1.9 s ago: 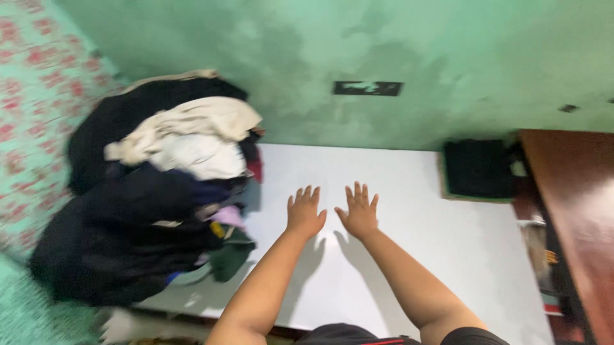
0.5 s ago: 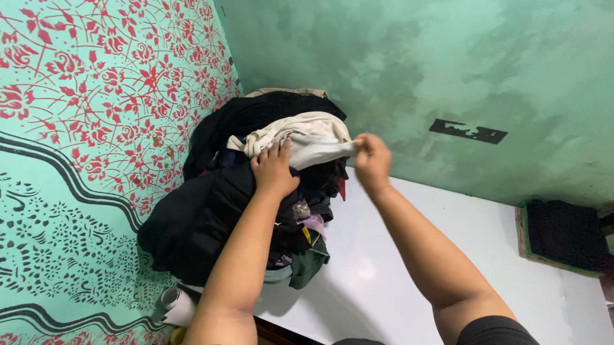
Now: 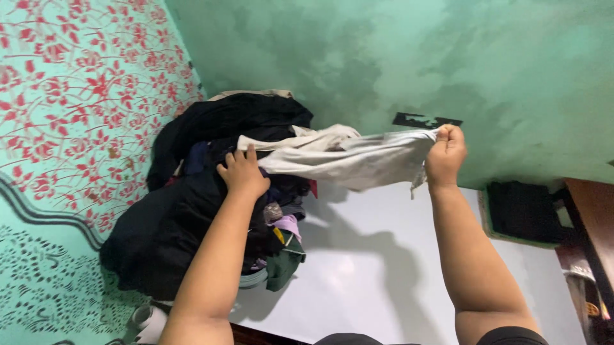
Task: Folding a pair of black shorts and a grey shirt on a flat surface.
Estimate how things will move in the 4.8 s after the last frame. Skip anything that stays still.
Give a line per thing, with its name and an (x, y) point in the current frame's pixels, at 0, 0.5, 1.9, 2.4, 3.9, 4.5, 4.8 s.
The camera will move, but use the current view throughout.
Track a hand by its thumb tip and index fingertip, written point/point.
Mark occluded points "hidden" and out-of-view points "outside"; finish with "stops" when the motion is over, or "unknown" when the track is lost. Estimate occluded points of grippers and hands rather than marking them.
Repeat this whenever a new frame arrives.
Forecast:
light grey patterned shirt: (369, 163) (431, 245) (383, 264) (381, 258) (373, 257) (445, 252) (453, 245)
cream garment: (309, 141) (404, 211) (392, 216) (364, 179) (248, 167) stops
left hand: (269, 181)/(252, 144) (363, 208)/(364, 185) (343, 265)/(343, 256) (366, 203)/(355, 166) (351, 264)/(352, 240) (410, 237)/(403, 231) (437, 221)/(432, 214)
right hand: (441, 129)/(436, 133) (466, 197)/(466, 199) (422, 237)/(415, 222) (381, 186)/(374, 170) (390, 280)/(390, 262) (484, 261)/(489, 261) (441, 253)/(451, 231)

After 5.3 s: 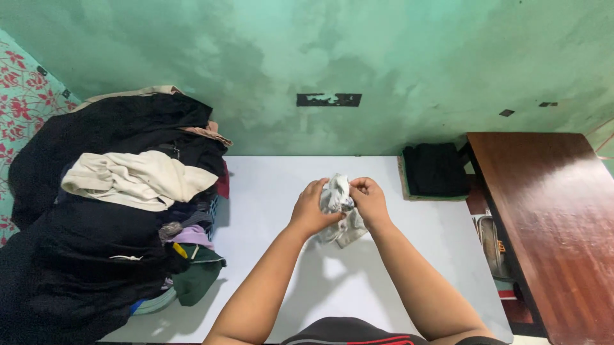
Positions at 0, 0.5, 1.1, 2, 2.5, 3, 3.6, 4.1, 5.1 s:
light grey patterned shirt: (340, 211) (318, 218) (288, 240) (328, 228) (340, 201) (333, 217) (343, 221) (329, 211) (318, 228)
left hand: (344, 218)/(327, 180) (311, 199)/(312, 199) (284, 196)/(283, 194) (316, 210)/(313, 201) (301, 180)/(303, 179) (319, 188)/(323, 186) (332, 204)/(330, 200) (308, 190)/(306, 189) (325, 206)/(323, 196)
right hand: (347, 188)/(348, 185) (327, 201)/(326, 190) (317, 212)/(322, 203) (346, 199)/(342, 197) (381, 181)/(384, 179) (345, 207)/(347, 200) (350, 199)/(350, 195) (377, 186)/(379, 184) (338, 193)/(339, 192)

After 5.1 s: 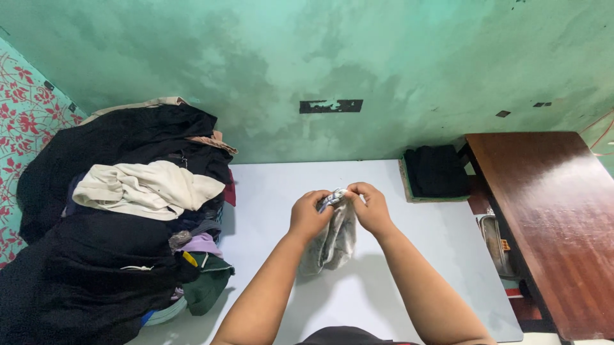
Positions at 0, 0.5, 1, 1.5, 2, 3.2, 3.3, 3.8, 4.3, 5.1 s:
light grey patterned shirt: (334, 230) (336, 220) (351, 218) (342, 217) (334, 226) (305, 212) (295, 216) (358, 242) (350, 219) (354, 227)
left hand: (335, 209)/(332, 199) (322, 185)/(327, 186) (332, 186)/(322, 177) (303, 183)/(302, 183) (302, 184)/(302, 181) (278, 164)/(290, 157) (265, 162)/(276, 155) (341, 235)/(338, 224) (315, 209)/(321, 196) (350, 206)/(348, 203)
right hand: (347, 195)/(349, 194) (365, 196)/(368, 190) (373, 195)/(368, 187) (391, 187)/(389, 181) (365, 198)/(361, 192) (330, 225)/(331, 222) (335, 218)/(334, 219) (349, 199)/(347, 202) (381, 193)/(379, 194) (368, 205)/(374, 191)

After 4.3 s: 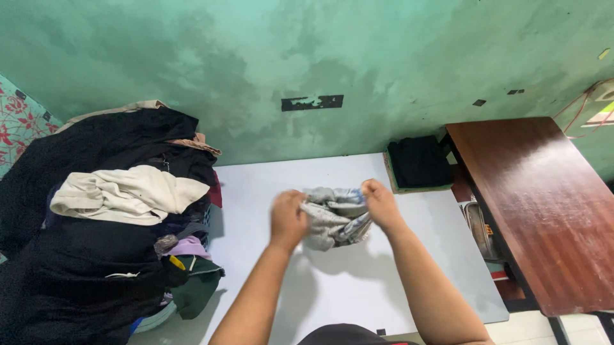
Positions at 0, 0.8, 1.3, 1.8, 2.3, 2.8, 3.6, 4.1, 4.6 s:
light grey patterned shirt: (336, 218) (340, 226) (347, 203) (331, 224) (320, 215) (324, 230) (314, 224) (318, 225) (311, 217)
left hand: (300, 210)/(304, 197) (335, 205)/(334, 202) (296, 193)/(296, 193) (320, 188)/(322, 186) (284, 188)/(287, 185) (330, 210)/(321, 199) (304, 191)/(302, 191) (312, 204)/(310, 194) (272, 192)/(273, 183)
right hand: (364, 190)/(362, 191) (352, 203)/(357, 188) (386, 176)/(389, 177) (337, 214)/(336, 210) (345, 205)/(350, 193) (333, 200)/(331, 202) (322, 210)/(323, 204) (320, 194)/(330, 201) (359, 200)/(359, 196)

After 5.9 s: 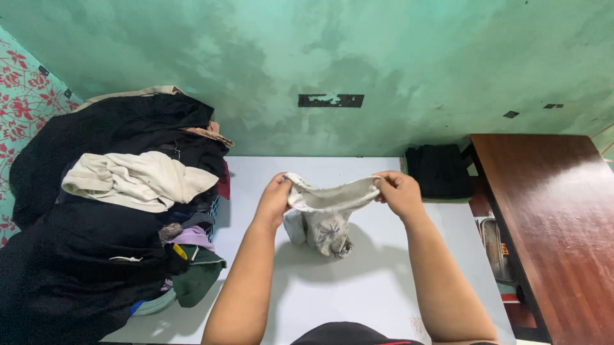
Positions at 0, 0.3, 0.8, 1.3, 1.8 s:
light grey patterned shirt: (327, 216) (331, 214) (330, 233) (342, 219) (328, 197)
left hand: (291, 180)/(296, 177) (301, 198)/(305, 184) (336, 205)/(337, 189) (315, 219)/(317, 211) (268, 189)/(269, 187)
right hand: (377, 181)/(373, 180) (405, 164)/(402, 166) (341, 209)/(334, 195) (376, 185)/(370, 173) (408, 178)/(408, 171)

